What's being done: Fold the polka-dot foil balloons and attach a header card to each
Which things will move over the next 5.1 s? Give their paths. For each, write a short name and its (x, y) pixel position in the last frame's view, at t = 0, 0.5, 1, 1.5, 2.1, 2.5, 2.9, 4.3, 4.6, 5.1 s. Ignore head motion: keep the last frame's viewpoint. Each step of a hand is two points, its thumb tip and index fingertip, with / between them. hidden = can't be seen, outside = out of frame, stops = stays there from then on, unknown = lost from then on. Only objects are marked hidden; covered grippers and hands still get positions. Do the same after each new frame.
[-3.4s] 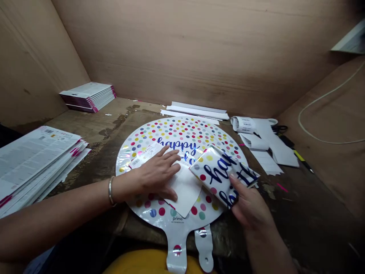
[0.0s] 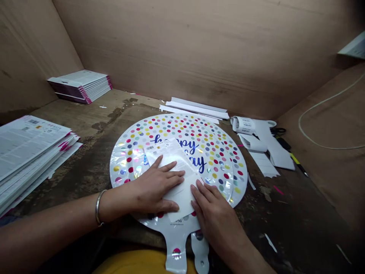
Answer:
white printed card sleeve: (174, 175) (177, 177) (178, 173) (178, 175) (179, 175) (180, 174) (179, 174) (178, 172) (178, 169) (186, 162)
left hand: (176, 210)/(188, 183) (167, 202)/(173, 185) (167, 197)/(174, 181) (168, 197)/(174, 180) (167, 197)/(174, 180) (167, 196)/(174, 180) (166, 197)/(174, 179) (172, 204)/(173, 203) (169, 193)/(166, 190) (171, 188)/(161, 155)
right hand: (199, 197)/(192, 186) (188, 200)/(182, 195) (178, 190)/(173, 191) (178, 195)/(171, 195) (182, 197)/(177, 201) (175, 188)/(172, 192) (182, 186)/(182, 191) (193, 204)/(187, 199) (192, 194)/(196, 195) (201, 178)/(208, 183)

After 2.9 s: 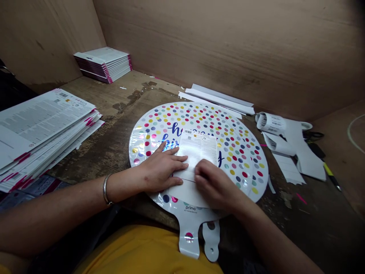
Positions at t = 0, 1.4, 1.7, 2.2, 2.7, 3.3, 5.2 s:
white printed card sleeve: (197, 164) (210, 166) (210, 162) (238, 160) hidden (247, 160) (131, 43)
left hand: (181, 183)/(191, 168) (188, 191)/(187, 190) (185, 180)/(182, 177) (188, 175)/(181, 142) (206, 174)/(201, 169) (203, 176)/(199, 167) (110, 55)/(117, 54)
right hand: (200, 176)/(199, 180) (209, 195)/(203, 189) (208, 185)/(212, 187) (223, 171)/(229, 178) (220, 184)/(218, 168) (228, 185)/(230, 169) unknown

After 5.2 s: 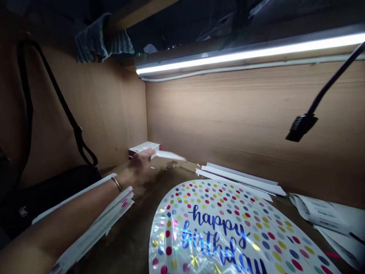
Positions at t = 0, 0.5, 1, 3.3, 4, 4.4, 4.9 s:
white printed card sleeve: (167, 155) (145, 147) stops
round polka-dot birthday foil balloon: (220, 236) (220, 236) (220, 263) (316, 196) (222, 267) (218, 263) (223, 231)
left hand: (153, 157)/(156, 156) (146, 153)/(144, 150) unknown

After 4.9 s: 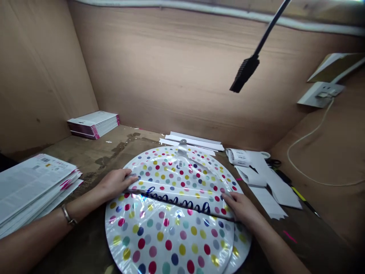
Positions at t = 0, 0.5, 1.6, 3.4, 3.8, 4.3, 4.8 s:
round polka-dot birthday foil balloon: (181, 183) (179, 188) (174, 187) (179, 233) (170, 243) (171, 226) (175, 186)
left hand: (137, 177)/(130, 183) (133, 184)/(126, 190) (182, 234)/(188, 209) unknown
right hand: (221, 192)/(224, 204) (224, 193)/(223, 202) (195, 237)/(196, 209) outside/(190, 235) (213, 242)/(196, 218) (207, 221)/(196, 214) (201, 192)/(203, 201)

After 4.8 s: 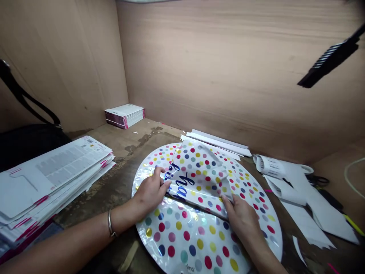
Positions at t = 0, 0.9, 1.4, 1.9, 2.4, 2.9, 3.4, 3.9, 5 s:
round polka-dot birthday foil balloon: (197, 183) (196, 182) (198, 187) (195, 186) (192, 185) (191, 184) (209, 168) (191, 224) (199, 200)
left hand: (167, 182)/(166, 172) (171, 190)/(178, 180) (195, 200)/(197, 182) (188, 192)/(189, 174) (163, 194)/(170, 180) (186, 164)/(177, 160) (199, 153)/(196, 152) (163, 223)/(175, 224) (169, 200)/(167, 176)
right hand: (224, 194)/(225, 204) (220, 194)/(223, 201) (216, 220)/(214, 198) (198, 201)/(196, 185) (198, 202)/(197, 186) (198, 202)/(197, 185) (226, 168)/(223, 166) (224, 245)/(209, 230) (216, 209)/(217, 218)

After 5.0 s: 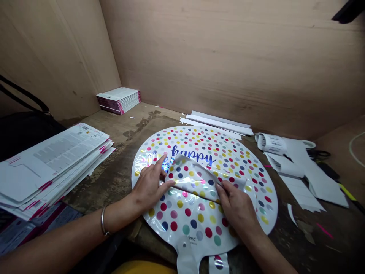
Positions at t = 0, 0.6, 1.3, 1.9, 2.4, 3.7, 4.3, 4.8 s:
round polka-dot birthday foil balloon: (200, 177) (198, 181) (200, 181) (202, 180) (202, 180) (199, 192) (192, 205) (194, 181)
left hand: (171, 179)/(167, 158) (165, 179)/(166, 174) (179, 182)/(186, 169) (195, 185)/(194, 167) (196, 186)/(194, 167) (185, 193)/(190, 193) (173, 203)/(181, 206) (178, 186)/(176, 181)
right hand: (216, 184)/(218, 192) (216, 185)/(217, 193) (212, 187)/(213, 193) (209, 193)/(213, 176) (210, 178)/(212, 165) (211, 186)/(206, 178) (211, 216)/(198, 206) (210, 195)/(213, 198)

